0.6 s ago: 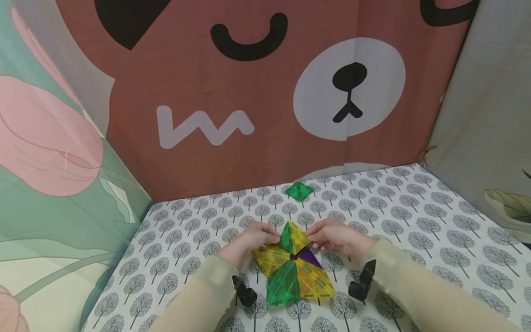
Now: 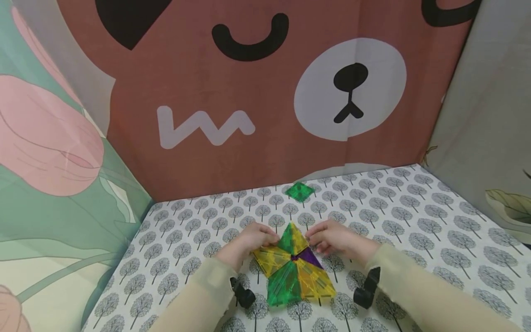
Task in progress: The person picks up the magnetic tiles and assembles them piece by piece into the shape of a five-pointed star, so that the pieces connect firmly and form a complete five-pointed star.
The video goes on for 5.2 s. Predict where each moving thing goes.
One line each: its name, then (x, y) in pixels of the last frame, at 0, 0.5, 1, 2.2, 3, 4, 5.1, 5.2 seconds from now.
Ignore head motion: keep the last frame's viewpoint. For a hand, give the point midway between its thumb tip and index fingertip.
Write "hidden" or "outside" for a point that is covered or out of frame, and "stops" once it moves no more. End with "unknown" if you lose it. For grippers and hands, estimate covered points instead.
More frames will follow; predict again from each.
green and yellow magnetic tile pair: (293, 240) (292, 240) (292, 239) (277, 252) stops
green diamond magnetic tile pair: (300, 192) (300, 192) (300, 192) (300, 192) (300, 192) (287, 192) (289, 217) (290, 218)
left hand: (281, 240) (278, 241) (277, 241) (269, 269) (256, 221) (271, 193) (278, 217) (279, 218)
right hand: (311, 240) (335, 264) (341, 266) (357, 228) (347, 203) (301, 188) (305, 213) (306, 214)

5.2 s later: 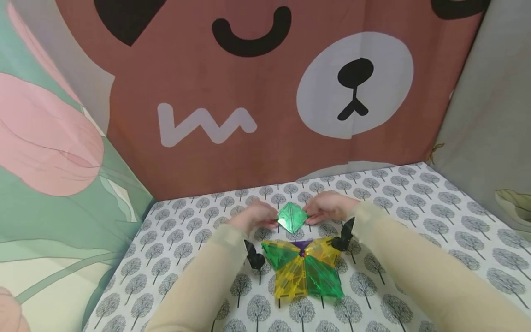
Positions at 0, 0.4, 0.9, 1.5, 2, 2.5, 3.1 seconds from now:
green diamond magnetic tile pair: (292, 218) (296, 221) (299, 230) stops
left hand: (281, 218) (284, 218) (287, 229) (288, 233) (289, 235) (268, 238) unknown
right hand: (308, 214) (313, 216) (317, 227) (317, 231) (315, 234) (340, 227) unknown

